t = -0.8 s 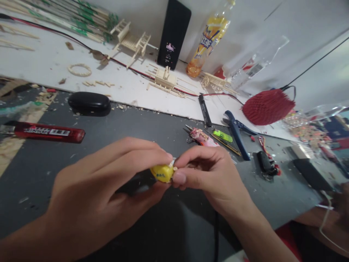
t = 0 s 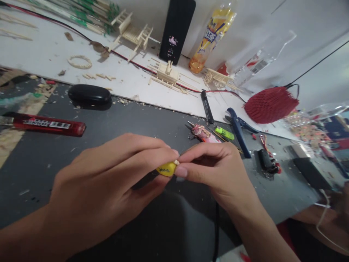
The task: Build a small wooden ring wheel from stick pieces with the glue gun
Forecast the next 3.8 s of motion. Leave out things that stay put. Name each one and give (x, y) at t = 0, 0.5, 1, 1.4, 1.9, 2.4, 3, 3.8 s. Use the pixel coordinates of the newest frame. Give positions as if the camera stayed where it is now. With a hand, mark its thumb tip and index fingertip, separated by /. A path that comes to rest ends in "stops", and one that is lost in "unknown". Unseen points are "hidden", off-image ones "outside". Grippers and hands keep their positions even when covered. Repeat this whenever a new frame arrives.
yellow bottle cap with wooden rim pieces: (167, 169) (165, 166) (165, 167) (166, 167) (168, 166) (166, 154) (177, 183) (176, 210)
left hand: (166, 167)/(178, 160) (162, 167)/(174, 159) (163, 167)/(174, 160) (161, 166)/(174, 157) (162, 166)/(171, 156) (174, 169)/(168, 141) (181, 213)/(184, 163) (180, 252)/(189, 182)
right hand: (164, 179)/(179, 163) (165, 181)/(180, 159) (162, 175)/(177, 167) (160, 176)/(177, 170) (161, 181)/(178, 165) (209, 148)/(219, 169) (218, 152)/(217, 166) (174, 217)/(180, 209)

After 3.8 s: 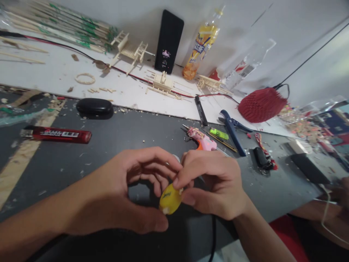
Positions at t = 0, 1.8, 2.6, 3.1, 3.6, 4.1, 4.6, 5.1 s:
yellow bottle cap with wooden rim pieces: (170, 199) (144, 155) (154, 157) (145, 137) (101, 113) (57, 111) hidden (221, 207)
right hand: (169, 205)/(172, 197) (152, 161)/(160, 127) (153, 164)/(168, 147) (190, 142)/(202, 138) (259, 82)/(265, 84) (206, 61)/(208, 64) (226, 144)/(207, 140) unknown

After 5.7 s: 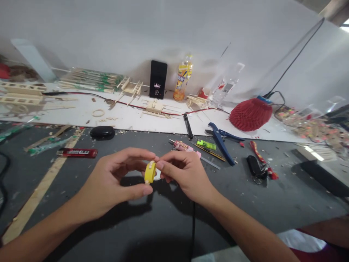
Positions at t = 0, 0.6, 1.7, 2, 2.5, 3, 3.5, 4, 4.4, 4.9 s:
yellow bottle cap with wooden rim pieces: (150, 172) (137, 153) (132, 150) (135, 153) (148, 170) (148, 173) stops
pink hot glue gun: (184, 148) (184, 148) (190, 154) (209, 163) (190, 168) (194, 172) (196, 175) (197, 175) (196, 175) (196, 165)
left hand: (154, 189)/(154, 158) (141, 160)/(136, 144) (136, 157)/(133, 142) (140, 162)/(136, 146) (151, 179)/(151, 164) (155, 181)/(150, 168) (156, 181)/(151, 169) stops
right hand: (146, 168)/(153, 171) (198, 143)/(207, 155) (187, 163)/(196, 172) (200, 176)/(199, 169) (175, 177)/(185, 179) (174, 178)/(186, 185) (179, 178)/(176, 193) (179, 181)/(174, 194) (179, 179)/(176, 192) (180, 170)/(187, 176)

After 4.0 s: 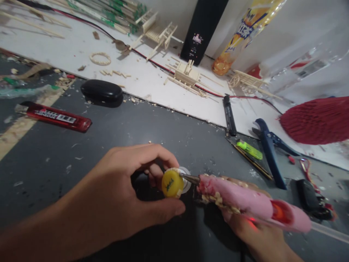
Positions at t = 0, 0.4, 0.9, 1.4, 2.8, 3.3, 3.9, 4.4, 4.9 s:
yellow bottle cap with wooden rim pieces: (172, 183) (172, 183) (172, 183) (160, 151) (172, 181) (167, 166) (160, 191) (175, 194) (169, 201)
pink hot glue gun: (248, 203) (249, 203) (245, 183) (224, 164) stops
tiny cut wooden stick piece: hidden hidden hidden hidden (208, 197) (211, 186) (205, 190) (208, 198) (191, 192)
left hand: (184, 198)/(178, 180) (187, 202)/(178, 180) (186, 204)/(177, 182) (173, 169)/(161, 145) (189, 205)/(174, 165) (179, 203)/(169, 155) unknown
right hand: (213, 201)/(201, 217) (214, 198)/(206, 216) (217, 183)/(224, 193) (250, 191)/(233, 194) (189, 207)/(209, 202) (196, 182)/(201, 181) (197, 182)/(191, 182) (189, 193)/(203, 193) (174, 187)/(185, 188)

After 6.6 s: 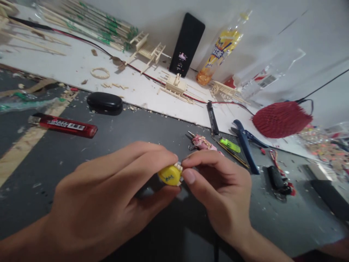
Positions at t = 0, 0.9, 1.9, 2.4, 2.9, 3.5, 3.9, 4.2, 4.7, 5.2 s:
yellow bottle cap with wooden rim pieces: (170, 175) (170, 177) (170, 176) (170, 172) (160, 153) (178, 195) (175, 187) (179, 184) (185, 179) (184, 188)
left hand: (168, 170)/(170, 160) (167, 167)/(173, 172) (169, 168)/(173, 169) (168, 168)/(174, 158) (159, 156)/(166, 132) (169, 194)/(209, 159) (167, 191)/(189, 155) unknown
right hand: (174, 168)/(180, 172) (176, 168)/(176, 178) (176, 172)/(178, 179) (178, 169)/(179, 172) (222, 140)/(222, 153) (187, 172)/(189, 179) (242, 134)/(251, 153) (178, 198)/(195, 151) (183, 187)/(196, 173) (183, 184)/(191, 187)

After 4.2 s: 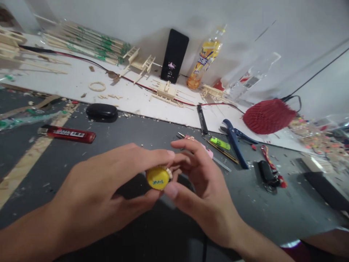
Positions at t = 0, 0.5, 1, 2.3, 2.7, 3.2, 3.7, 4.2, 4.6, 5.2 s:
yellow bottle cap with wooden rim pieces: (163, 177) (166, 172) (165, 179) (164, 168) (165, 172) (161, 170) (160, 169) (157, 164) (158, 168) (157, 163)
pink hot glue gun: (200, 147) (200, 147) (200, 147) (200, 147) (200, 147) (200, 147) (200, 147) (200, 147) (202, 159) hidden
right hand: (159, 186)/(173, 148) (164, 178)/(172, 165) (163, 175)/(170, 177) (156, 185)/(163, 174) (163, 184)/(168, 186) (151, 189)/(162, 182) (144, 186)/(158, 181) (197, 161)/(204, 177) (196, 166)/(203, 179) (243, 203)/(231, 196)

